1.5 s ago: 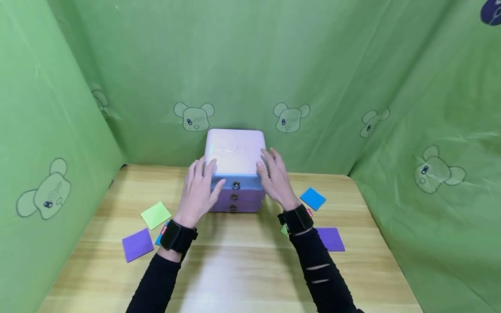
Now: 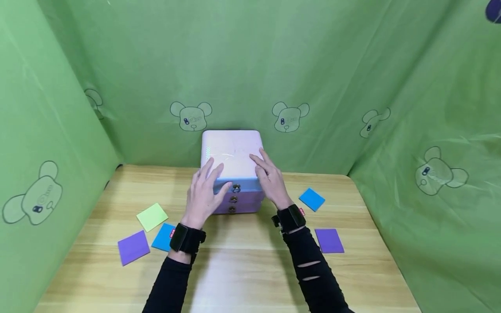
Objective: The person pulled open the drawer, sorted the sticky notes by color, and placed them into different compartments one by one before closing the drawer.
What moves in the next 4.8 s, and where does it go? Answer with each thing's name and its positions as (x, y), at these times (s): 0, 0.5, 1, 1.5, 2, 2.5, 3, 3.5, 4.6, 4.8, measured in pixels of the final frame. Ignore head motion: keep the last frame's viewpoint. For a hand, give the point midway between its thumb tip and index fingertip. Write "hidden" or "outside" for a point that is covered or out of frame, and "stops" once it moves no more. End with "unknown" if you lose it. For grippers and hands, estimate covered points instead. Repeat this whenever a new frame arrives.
right hand: (266, 159) (267, 159) (267, 159) (268, 159) (268, 158) (269, 155) (274, 156) (272, 174) (256, 199) (255, 198)

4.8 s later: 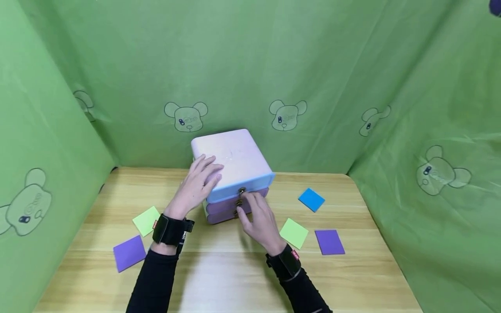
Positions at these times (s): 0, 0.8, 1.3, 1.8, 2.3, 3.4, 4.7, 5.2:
light blue plastic drawer: (240, 186) (241, 190) (243, 195) (245, 200) (246, 203) stops
right hand: (253, 201) (255, 204) (259, 213) (262, 222) (263, 225) (269, 229) (313, 224) (309, 237)

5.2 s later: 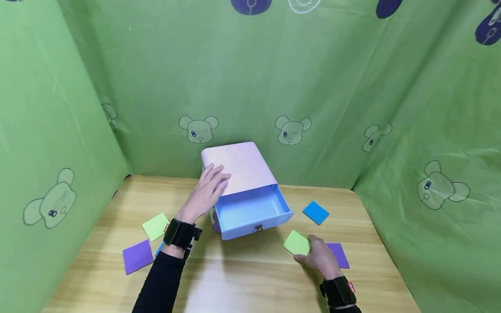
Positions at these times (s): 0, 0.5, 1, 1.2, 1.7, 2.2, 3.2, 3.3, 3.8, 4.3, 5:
lime green sticky note pad: (297, 244) (297, 243) (297, 242) (298, 244) (297, 245) (308, 227) (306, 193) (304, 191) (291, 187) (274, 191) (263, 201)
right hand: (313, 247) (313, 244) (312, 246) (313, 243) (320, 243) (331, 227) (328, 194) (326, 192) (314, 183) (297, 185) (285, 194)

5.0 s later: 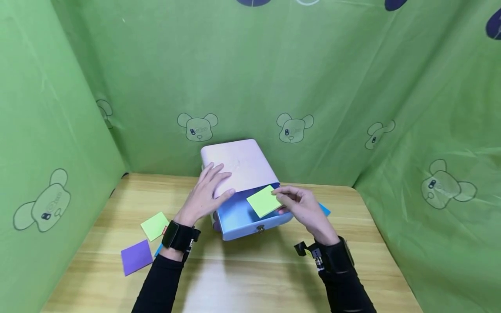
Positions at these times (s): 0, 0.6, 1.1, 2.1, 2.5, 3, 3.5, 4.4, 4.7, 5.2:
lime green sticky note pad: (265, 202) (257, 204) (255, 205) (249, 212) stops
right hand: (287, 194) (278, 198) (274, 199) (275, 199) (280, 197) (284, 181) (280, 174) stops

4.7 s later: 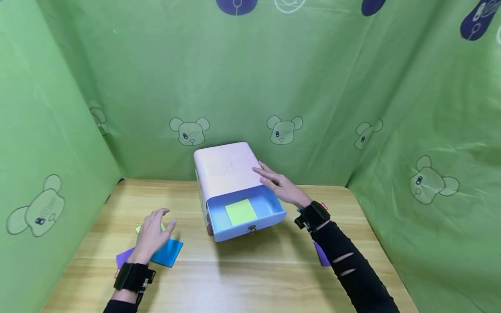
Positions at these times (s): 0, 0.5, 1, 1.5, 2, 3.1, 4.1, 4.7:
lime green sticky note pad: (150, 230) (154, 228) (153, 229) (152, 228) (151, 232) (151, 225) (165, 207) (178, 199)
left hand: (186, 214) (168, 224) (164, 228) (163, 230) (160, 226) (154, 220) (166, 203) (179, 195)

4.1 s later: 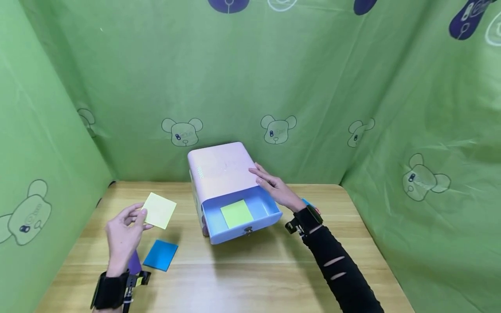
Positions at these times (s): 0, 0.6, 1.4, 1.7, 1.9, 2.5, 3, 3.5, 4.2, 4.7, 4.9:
lime green sticky note pad: (158, 210) (171, 202) (192, 195) (201, 196) (207, 197) (225, 197) (236, 204) (243, 208) (243, 210) (246, 214) (246, 214)
left hand: (160, 206) (173, 198) (193, 190) (202, 190) (208, 191) (229, 189) (239, 194) (249, 200) (252, 204) stops

